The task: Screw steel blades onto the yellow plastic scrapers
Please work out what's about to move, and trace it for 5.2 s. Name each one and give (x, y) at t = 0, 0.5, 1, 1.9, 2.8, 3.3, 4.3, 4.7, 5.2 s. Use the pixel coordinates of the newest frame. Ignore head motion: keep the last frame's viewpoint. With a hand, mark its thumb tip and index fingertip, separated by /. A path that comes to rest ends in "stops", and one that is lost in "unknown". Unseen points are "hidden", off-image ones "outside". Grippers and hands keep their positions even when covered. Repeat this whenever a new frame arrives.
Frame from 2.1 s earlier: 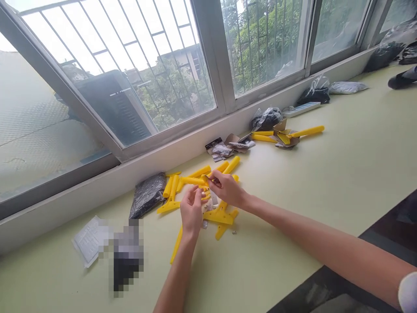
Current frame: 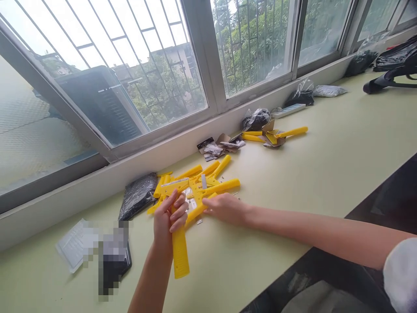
yellow plastic scraper with steel blade: (178, 226) (212, 237) (209, 231) (232, 225) (231, 223) (230, 222) (228, 224) stops
small screwdriver with clear purple handle: (206, 211) (246, 157) (239, 166) (226, 183) (227, 186) (228, 188) (215, 184) (215, 181) (212, 186)
small metal screw: (223, 230) (223, 230) (221, 220) (216, 199) (217, 203) (217, 204) (217, 198) stops
left hand: (177, 192)/(174, 204) (220, 201)/(213, 213) (215, 201)/(215, 221) (233, 211)/(233, 208) (232, 209)/(234, 208) (231, 206)/(233, 205) unknown
right hand: (204, 213)/(206, 209) (251, 139)/(239, 152) (225, 208)/(235, 207) (219, 180)/(229, 190) (223, 183)/(229, 193) (223, 185)/(229, 194) (215, 191)/(206, 179) (218, 185)/(206, 175) (213, 189)/(212, 188)

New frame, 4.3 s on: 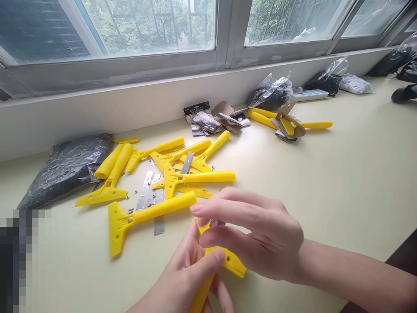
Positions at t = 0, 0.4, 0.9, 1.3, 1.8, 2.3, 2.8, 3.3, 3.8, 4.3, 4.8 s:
small screwdriver with clear purple handle: (214, 226) (217, 217) (201, 210) (215, 202) (217, 209) (215, 215) (221, 213) (222, 207) (221, 204) (217, 202) (223, 205)
small metal screw: (203, 233) (209, 233) (209, 232) (209, 232) (210, 230) (211, 230) (212, 229) stops
right hand: (210, 240)/(193, 214) (217, 217)/(194, 201) (201, 221)/(199, 215) (218, 218)/(199, 214) (221, 215)/(212, 206) (213, 228)/(211, 211) (217, 220)/(202, 202) (220, 207)/(202, 200) (226, 201)/(211, 187) (224, 201)/(206, 188) (219, 212)/(205, 195)

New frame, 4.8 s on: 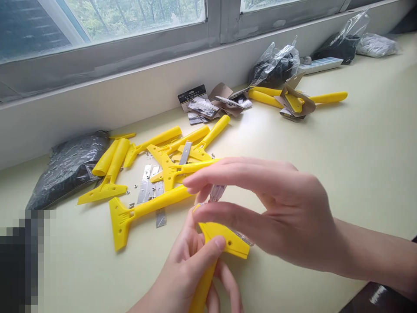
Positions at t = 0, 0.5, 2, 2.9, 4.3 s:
small screwdriver with clear purple handle: (216, 195) (218, 201) (211, 204) (219, 197) (217, 198)
left hand: (225, 225)/(227, 202) (225, 223)/(233, 201) (224, 226)/(236, 209) (224, 222)/(220, 202) (224, 227)/(222, 202)
right hand: (211, 202)/(192, 184) (217, 194)/(189, 190) (214, 214)/(184, 198) (213, 196)/(184, 176) (213, 210)/(197, 195)

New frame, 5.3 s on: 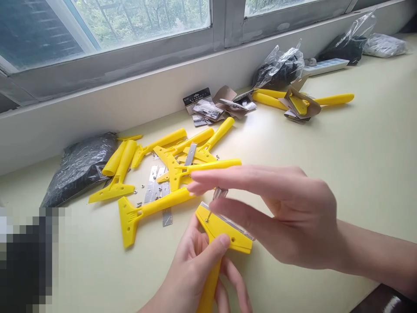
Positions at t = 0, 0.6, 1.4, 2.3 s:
right hand: (223, 203)/(201, 178) (224, 203)/(214, 183) (222, 204)/(205, 174) (232, 190)/(201, 176)

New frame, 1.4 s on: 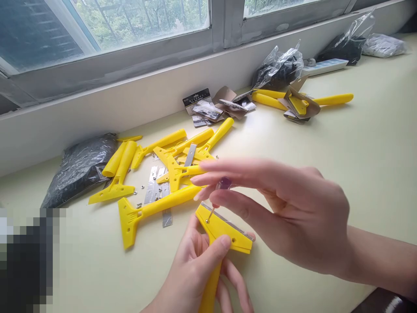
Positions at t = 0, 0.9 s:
right hand: (223, 204)/(206, 174) (233, 190)/(202, 176)

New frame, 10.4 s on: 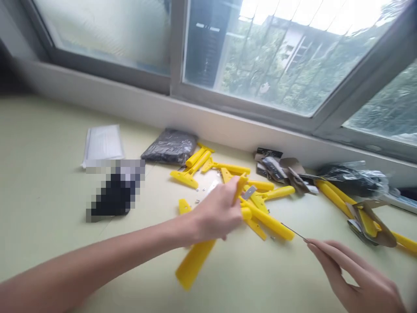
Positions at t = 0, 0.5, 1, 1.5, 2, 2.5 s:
yellow plastic scraper with steel blade: (210, 233) (199, 197) (195, 196) stops
small screwdriver with clear purple handle: (310, 243) (341, 224) (400, 226) (409, 233) (358, 242) (337, 265)
yellow scraper in cardboard sleeve: (391, 238) (391, 238) (391, 238) (394, 230) (336, 239) (334, 273)
left hand: (242, 204)/(246, 192) (242, 179)/(227, 166) (273, 218)/(271, 215) (302, 250)/(296, 252) (332, 252)/(299, 232) (352, 271)/(303, 237)
right hand: (317, 253)/(312, 244) (339, 231)/(336, 224) (394, 225)/(384, 225) (400, 236)/(407, 237) (350, 247)/(347, 235) (326, 275)/(325, 259)

